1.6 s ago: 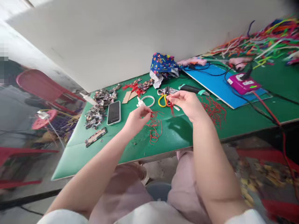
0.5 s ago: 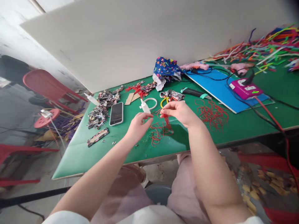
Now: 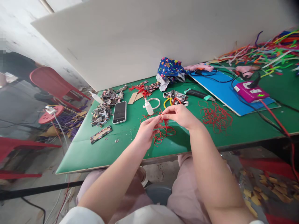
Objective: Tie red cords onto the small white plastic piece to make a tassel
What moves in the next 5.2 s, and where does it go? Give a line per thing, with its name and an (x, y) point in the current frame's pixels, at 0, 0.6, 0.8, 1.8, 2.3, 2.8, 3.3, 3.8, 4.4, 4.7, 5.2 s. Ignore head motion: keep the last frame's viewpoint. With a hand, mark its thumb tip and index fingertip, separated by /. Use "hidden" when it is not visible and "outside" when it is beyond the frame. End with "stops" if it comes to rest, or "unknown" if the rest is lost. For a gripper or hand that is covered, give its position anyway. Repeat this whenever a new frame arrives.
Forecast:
red cord tassel bundle: (165, 123) (166, 124) (165, 125) (162, 123) (161, 124) (161, 126) (160, 126) (159, 128) (159, 126) (158, 126) (155, 121)
left hand: (161, 116)/(162, 119) (155, 123)/(154, 119) (158, 121)/(162, 126) (158, 122)/(158, 124) (160, 123)/(160, 125) (160, 124)/(160, 126) (157, 122)/(157, 127) (158, 125)/(157, 130) (158, 122)/(157, 127) (158, 125)/(157, 128) (159, 125)/(156, 131)
right hand: (162, 116)/(161, 117) (162, 117)/(163, 118) (160, 119)/(160, 119) (158, 116)/(158, 115) (156, 118)/(157, 117) (157, 119)/(157, 119) (156, 119)/(155, 120) (156, 123)/(155, 124) (155, 117)/(156, 120) (154, 118)/(155, 120) (153, 115)/(154, 118)

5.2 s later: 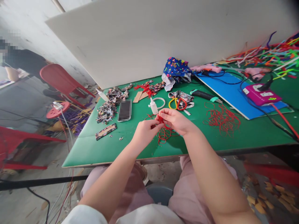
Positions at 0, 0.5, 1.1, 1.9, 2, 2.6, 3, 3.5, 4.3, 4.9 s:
red cord tassel bundle: (161, 121) (161, 121) (160, 119) (160, 122) (160, 122) (162, 130) (163, 122) (161, 121) (159, 121) (155, 121)
left hand: (164, 125)/(161, 131) (166, 126)/(166, 128) (164, 116)/(165, 111) (155, 110)/(158, 112) (156, 110)/(156, 113) (110, 96)/(112, 98) (149, 116)/(148, 112) (156, 117)/(152, 108) (157, 114)/(153, 106) (155, 113)/(146, 102)
right hand: (159, 114)/(160, 118) (159, 112)/(160, 115) (158, 111)/(159, 100) (157, 118)/(157, 104) (157, 118)/(157, 105) (155, 125)/(151, 115) (158, 113)/(158, 104) (156, 113)/(157, 105) (155, 113)/(157, 106) (154, 113)/(154, 107)

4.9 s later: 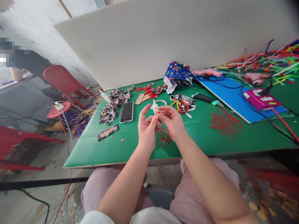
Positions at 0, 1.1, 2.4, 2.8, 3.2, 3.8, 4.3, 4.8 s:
left hand: (159, 115)/(150, 104) (155, 117)/(151, 104) (156, 117)/(153, 104) (156, 117)/(154, 105) (155, 116)/(153, 106) (154, 116)/(152, 106) (149, 115)/(148, 106) (155, 118)/(149, 107)
right hand: (157, 115)/(158, 109) (170, 108)/(164, 105) (162, 118)/(160, 118) (162, 117)/(161, 118) (168, 110)/(160, 112) (162, 118)/(161, 117) (155, 122)/(152, 116) (155, 125)/(154, 118)

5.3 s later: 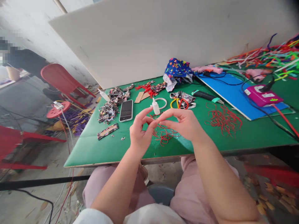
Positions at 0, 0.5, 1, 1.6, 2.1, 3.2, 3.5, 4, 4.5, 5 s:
red cord tassel bundle: (154, 126) (152, 127) (149, 124) (153, 124) (155, 125) (171, 114) (170, 114) (171, 114) (171, 118) (173, 120)
left hand: (157, 122)/(151, 108) (151, 115)/(143, 104) (148, 112)/(142, 109) (154, 115)/(149, 109) (158, 117)/(155, 108) (160, 123)/(161, 116) (171, 116)/(165, 101) (169, 123)/(166, 113) (169, 132)/(168, 121) (169, 126)/(167, 115)
right hand: (160, 122)/(159, 122) (171, 106)/(169, 116) (147, 123)/(141, 123) (153, 118)/(153, 117) (156, 115)/(158, 117) (168, 107)/(171, 108) (165, 110)/(168, 112) (174, 104)/(176, 106) (172, 107)/(175, 108) (171, 108)/(172, 109)

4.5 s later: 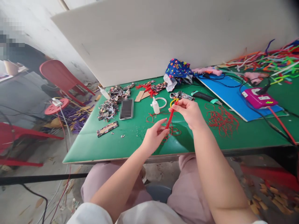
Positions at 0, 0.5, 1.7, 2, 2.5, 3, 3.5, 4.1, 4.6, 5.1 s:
red cord tassel bundle: (171, 117) (172, 118) (156, 118) (155, 116) (165, 114) (171, 114) (173, 115) (163, 125) (161, 127) (165, 124)
left hand: (168, 130)/(167, 120) (168, 125)/(167, 114) (155, 112)/(156, 110) (151, 111)/(153, 112) (156, 120)/(159, 123) (156, 125)/(154, 127) (156, 120)/(156, 119) (159, 117)/(157, 118) (160, 118)/(162, 121) (156, 116)/(156, 118)
right hand: (172, 106)/(175, 108) (171, 107)/(172, 109) (155, 113)/(155, 114) (156, 112)/(158, 114) (171, 105)/(174, 106) (175, 103)/(179, 105) (173, 107)/(177, 109) (160, 121)/(165, 121) (157, 124)/(161, 125) (164, 116)/(166, 117)

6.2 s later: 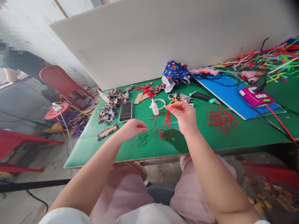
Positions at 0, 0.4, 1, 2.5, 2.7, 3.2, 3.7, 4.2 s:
red cord tassel bundle: (168, 117) (166, 119) (159, 121) (157, 116) (158, 118) (162, 112) (147, 112) (152, 108)
left hand: (149, 130)/(147, 131) (156, 113)/(156, 102) (158, 113)/(156, 100) (157, 115)/(159, 120) (160, 115)/(162, 121) (162, 121)/(165, 123) (146, 115)/(154, 115) (145, 120)/(153, 118)
right hand: (168, 107)/(172, 107) (165, 110)/(170, 98) (157, 115)/(160, 104) (158, 117)/(156, 111) (158, 114)/(157, 112) (160, 99)/(160, 102) (141, 102)/(143, 103) (152, 93)/(155, 94)

